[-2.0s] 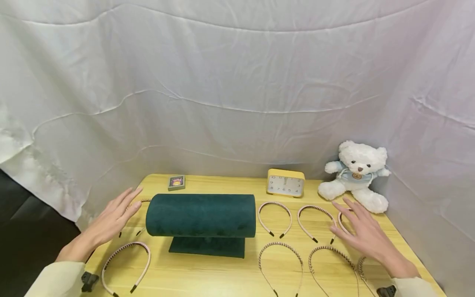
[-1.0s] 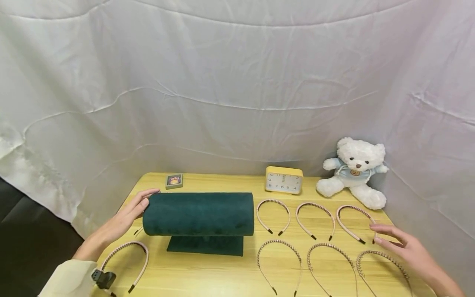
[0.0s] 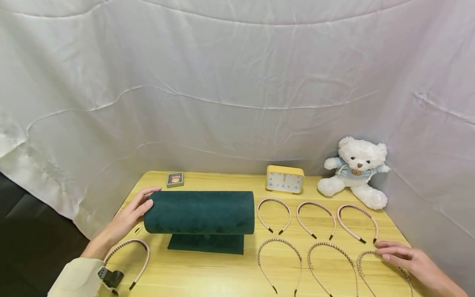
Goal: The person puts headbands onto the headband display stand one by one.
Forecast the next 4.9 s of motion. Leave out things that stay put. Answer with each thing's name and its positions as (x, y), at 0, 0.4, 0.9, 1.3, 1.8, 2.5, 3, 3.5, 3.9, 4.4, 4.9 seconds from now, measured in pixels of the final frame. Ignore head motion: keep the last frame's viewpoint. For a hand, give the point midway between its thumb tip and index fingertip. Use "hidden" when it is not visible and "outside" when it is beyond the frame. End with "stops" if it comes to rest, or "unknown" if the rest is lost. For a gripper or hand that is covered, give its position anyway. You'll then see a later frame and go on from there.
pink toothed headband: (384, 272) (383, 272) (382, 268) (378, 264) (371, 255) (370, 257) (369, 257) (366, 249) (359, 235) (351, 227) (333, 218)
right hand: (381, 252) (380, 253) (379, 249) (381, 243) (380, 237) (379, 237) (382, 240) (384, 234) (375, 224) (361, 218) (345, 209)

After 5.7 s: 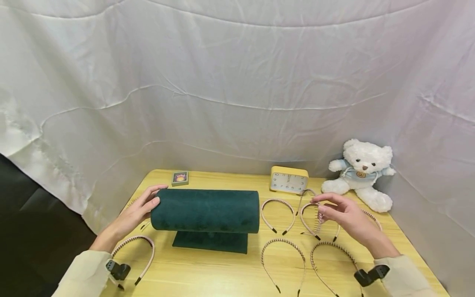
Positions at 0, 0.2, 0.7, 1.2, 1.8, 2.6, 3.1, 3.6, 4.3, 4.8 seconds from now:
pink toothed headband: (312, 213) (303, 211) (287, 210) (270, 207) (263, 208) (256, 212) (254, 212) (247, 212) (237, 212) (235, 212)
right hand: (317, 204) (309, 203) (293, 199) (276, 198) (263, 196) (257, 198) (255, 200) (247, 199) (237, 199) (236, 202)

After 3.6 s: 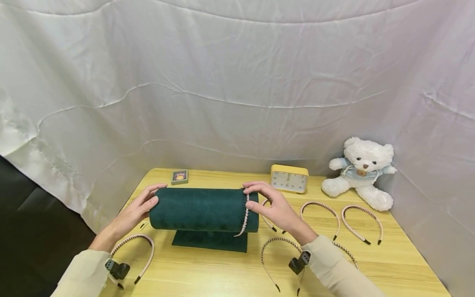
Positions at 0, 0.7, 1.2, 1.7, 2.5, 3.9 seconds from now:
pink toothed headband: (246, 211) (236, 211) (235, 211) (229, 211) (222, 212) (204, 212)
right hand: (247, 198) (236, 198) (235, 201) (229, 200) (224, 200) (205, 196)

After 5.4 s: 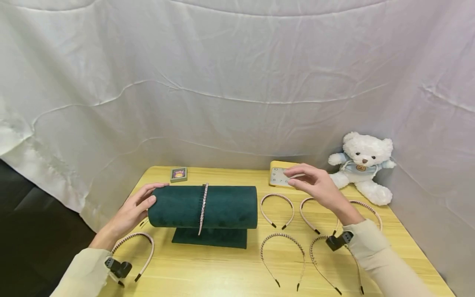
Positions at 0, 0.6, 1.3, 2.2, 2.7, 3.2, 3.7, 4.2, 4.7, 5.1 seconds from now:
right hand: (289, 178) (326, 197) (347, 231) (344, 247) (343, 244) (345, 241) (349, 239) (349, 237) stops

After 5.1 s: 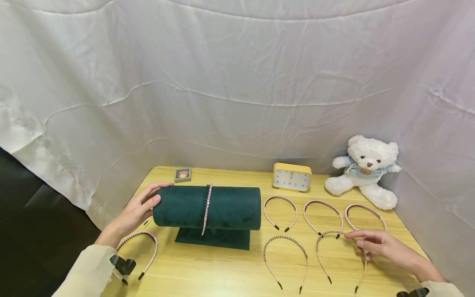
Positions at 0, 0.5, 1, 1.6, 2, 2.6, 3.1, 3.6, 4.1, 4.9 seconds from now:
pink toothed headband: (341, 261) (341, 260) (340, 252) (337, 237) (334, 226) (320, 218) (307, 215) (295, 210) (277, 209) (263, 209)
right hand: (353, 239) (353, 239) (356, 233) (351, 223) (345, 215) (328, 210) (315, 207) (302, 203) (283, 203) (265, 200)

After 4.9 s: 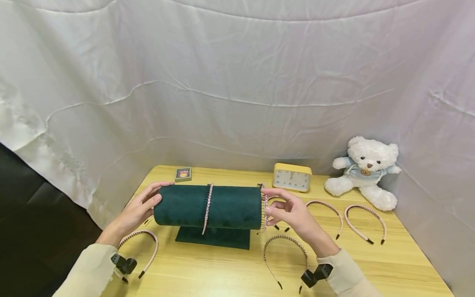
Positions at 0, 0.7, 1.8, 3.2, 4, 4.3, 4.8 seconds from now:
pink toothed headband: (263, 209) (258, 209) (250, 210) (233, 210) (223, 209) (220, 209) (219, 209)
right hand: (265, 200) (258, 200) (250, 202) (234, 202) (223, 202) (221, 201) (221, 198)

